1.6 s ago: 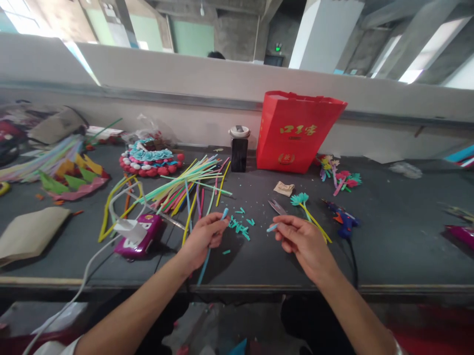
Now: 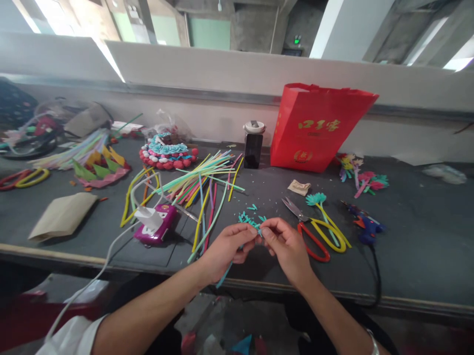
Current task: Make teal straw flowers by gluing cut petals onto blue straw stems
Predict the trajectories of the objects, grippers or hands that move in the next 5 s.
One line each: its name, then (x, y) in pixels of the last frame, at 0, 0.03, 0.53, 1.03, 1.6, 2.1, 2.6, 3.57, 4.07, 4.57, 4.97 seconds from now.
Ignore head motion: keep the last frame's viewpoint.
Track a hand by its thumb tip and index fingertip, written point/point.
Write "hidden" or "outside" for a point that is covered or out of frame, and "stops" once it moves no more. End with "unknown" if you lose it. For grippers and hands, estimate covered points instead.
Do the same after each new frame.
long blue straw: (232, 263) (232, 262) (272, 210) (277, 232) (282, 254) stops
blue hot glue gun: (367, 225) (367, 225) (367, 225) (367, 225) (367, 225) (368, 222) (390, 210) (298, 199) (299, 191) (305, 203) (347, 204)
left hand: (257, 232)/(257, 243) (257, 232)/(257, 242) (221, 201)/(219, 207) (192, 212)/(200, 212) (206, 203)/(207, 203) (228, 214)/(230, 216) (237, 218)/(239, 220) (262, 241)/(264, 246) (262, 240)/(264, 246) (266, 243)/(267, 248) (285, 236)/(272, 235)
right hand: (263, 229)/(262, 231) (266, 227)/(264, 229) (311, 211)/(311, 212) unknown

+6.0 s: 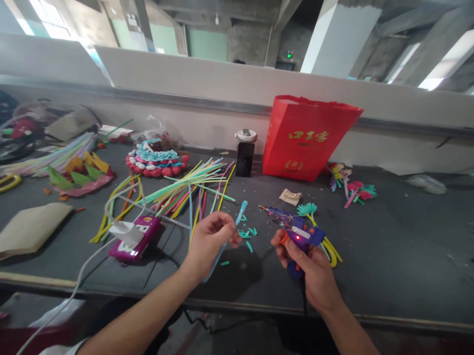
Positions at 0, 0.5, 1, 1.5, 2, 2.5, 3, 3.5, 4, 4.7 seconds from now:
long blue straw: (226, 244) (221, 245) (219, 254) (219, 257) (218, 257) (217, 257) (216, 258) (214, 259) (213, 259) (209, 250)
blue hot glue gun: (298, 233) (292, 242) (295, 247) (289, 252) (288, 251) (289, 252) (291, 252) (291, 251) (297, 249) (287, 240)
left hand: (238, 226)/(232, 228) (231, 229)/(232, 219) (237, 232)/(235, 233) (242, 228)/(244, 234) (243, 229)/(243, 236) (243, 229)/(244, 237) (245, 229)/(244, 239) (244, 230)/(244, 238) (243, 229)/(242, 238) (230, 222)/(230, 229)
right hand: (288, 241)/(280, 236) (283, 247)/(272, 246) (287, 254)/(274, 253) (280, 264)/(270, 260) (278, 265)/(273, 265) (278, 267)/(273, 262) (280, 268)/(277, 261) (280, 266)/(277, 260) (285, 261)/(278, 259) (281, 245)/(291, 243)

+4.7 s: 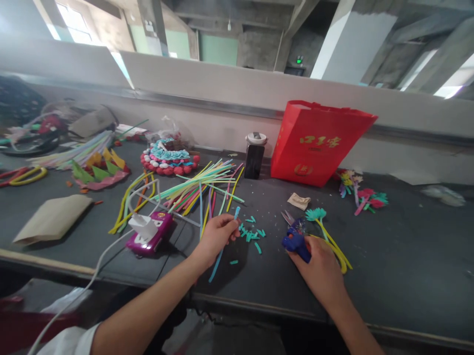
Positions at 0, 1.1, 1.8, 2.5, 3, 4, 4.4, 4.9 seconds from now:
long blue straw: (224, 246) (215, 233) (223, 215) stops
blue hot glue gun: (295, 243) (291, 243) (298, 250) (292, 243) (287, 244) (279, 250) (281, 251) (274, 232)
scissors with red and yellow handles: (299, 230) (299, 230) (299, 230) (299, 230) (299, 230) (299, 230) (299, 230) (308, 240)
left hand: (241, 221)/(241, 228) (231, 235)/(232, 231) (247, 251)/(255, 247) (251, 246)/(257, 250) (251, 240)/(256, 244) (250, 240)/(254, 244) (250, 241)/(255, 245) (250, 228)/(246, 228)
right hand: (290, 248)/(300, 246) (293, 247)/(302, 237) (261, 250)/(259, 255) (298, 243)/(304, 241) (295, 256)/(293, 244) (285, 260)/(286, 253) (291, 259)/(295, 252) (312, 253)/(314, 241)

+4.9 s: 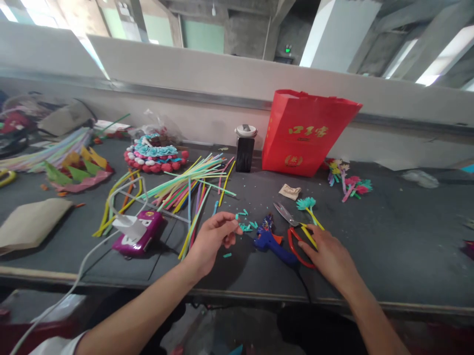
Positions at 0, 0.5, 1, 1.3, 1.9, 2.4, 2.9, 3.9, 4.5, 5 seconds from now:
scissors with red and yellow handles: (297, 229) (315, 222) (272, 227) (246, 239) (250, 241) (250, 241) (250, 242) (261, 241) (269, 239) (275, 230)
small teal straw petal: hidden hidden (235, 213) (231, 214) hidden hidden hidden hidden hidden (262, 240)
left hand: (240, 222)/(237, 222) (242, 224)/(238, 226) (239, 219)/(236, 220) (235, 223)/(231, 219) (239, 228)/(238, 229) (240, 229)/(237, 231) (240, 228)/(235, 230) (257, 257)/(255, 259) (258, 251)/(253, 257) (253, 237)/(247, 243)
right hand: (302, 241)/(304, 230) (314, 231)/(310, 227) (267, 243)/(273, 218) (247, 255)/(255, 229) (250, 253)/(258, 231) (250, 255)/(257, 233) (250, 255)/(257, 233) (259, 246)/(259, 225) (262, 244)/(263, 225) (268, 235)/(272, 220)

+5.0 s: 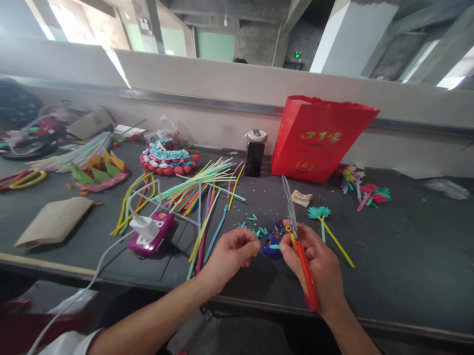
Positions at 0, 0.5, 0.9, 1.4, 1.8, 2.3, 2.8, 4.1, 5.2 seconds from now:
scissors with red and yellow handles: (296, 240) (285, 248) (287, 246) (267, 252) (268, 253) (267, 254) (268, 254) (287, 247) (288, 250)
small teal straw petal: (274, 247) (269, 252) (265, 245) (248, 224) hidden hidden hidden (264, 245) hidden
left hand: (265, 243)/(259, 249) (267, 258)/(274, 261) (265, 252)/(263, 252) (250, 232)/(246, 233) (253, 234)/(249, 235) (253, 233)/(248, 235) (253, 236)/(248, 237) (265, 252)/(263, 248) (270, 261)/(266, 262)
right hand: (280, 243)/(284, 226) (275, 250)/(277, 231) (274, 250)/(280, 230) (263, 259)/(267, 237) (264, 258)/(268, 239) (264, 259)/(267, 242) (264, 259)/(266, 241) (272, 247)/(276, 226) (271, 250)/(277, 231)

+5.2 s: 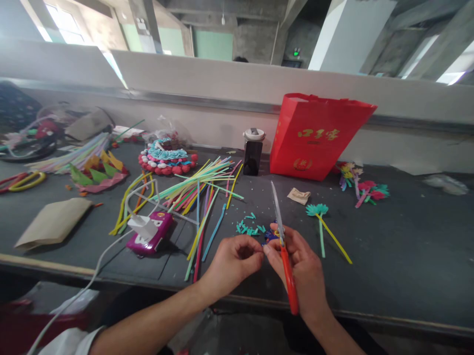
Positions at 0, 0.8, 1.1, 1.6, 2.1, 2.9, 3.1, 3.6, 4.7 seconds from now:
scissors with red and yellow handles: (284, 247) (265, 256) (265, 257) (265, 257) (267, 257) (322, 240) (328, 248) (330, 255) (330, 255)
small teal straw petal: hidden hidden hidden hidden hidden (230, 218) (228, 219) (230, 215) (258, 235)
left hand: (266, 258)/(263, 259) (252, 237)/(251, 239) (252, 236)/(251, 239) (250, 234)/(247, 238) (248, 234)/(247, 238) (232, 223)/(228, 223) (230, 224)/(229, 216) (231, 221)/(230, 219) (257, 235)/(255, 243)
right hand: (268, 247)/(274, 228) (259, 260)/(262, 240) (259, 260)/(263, 240) (260, 261)/(261, 242) (259, 259)/(264, 241) (321, 245)/(322, 234) (328, 255)/(326, 242) (256, 254)/(247, 248) (261, 237)/(260, 237)

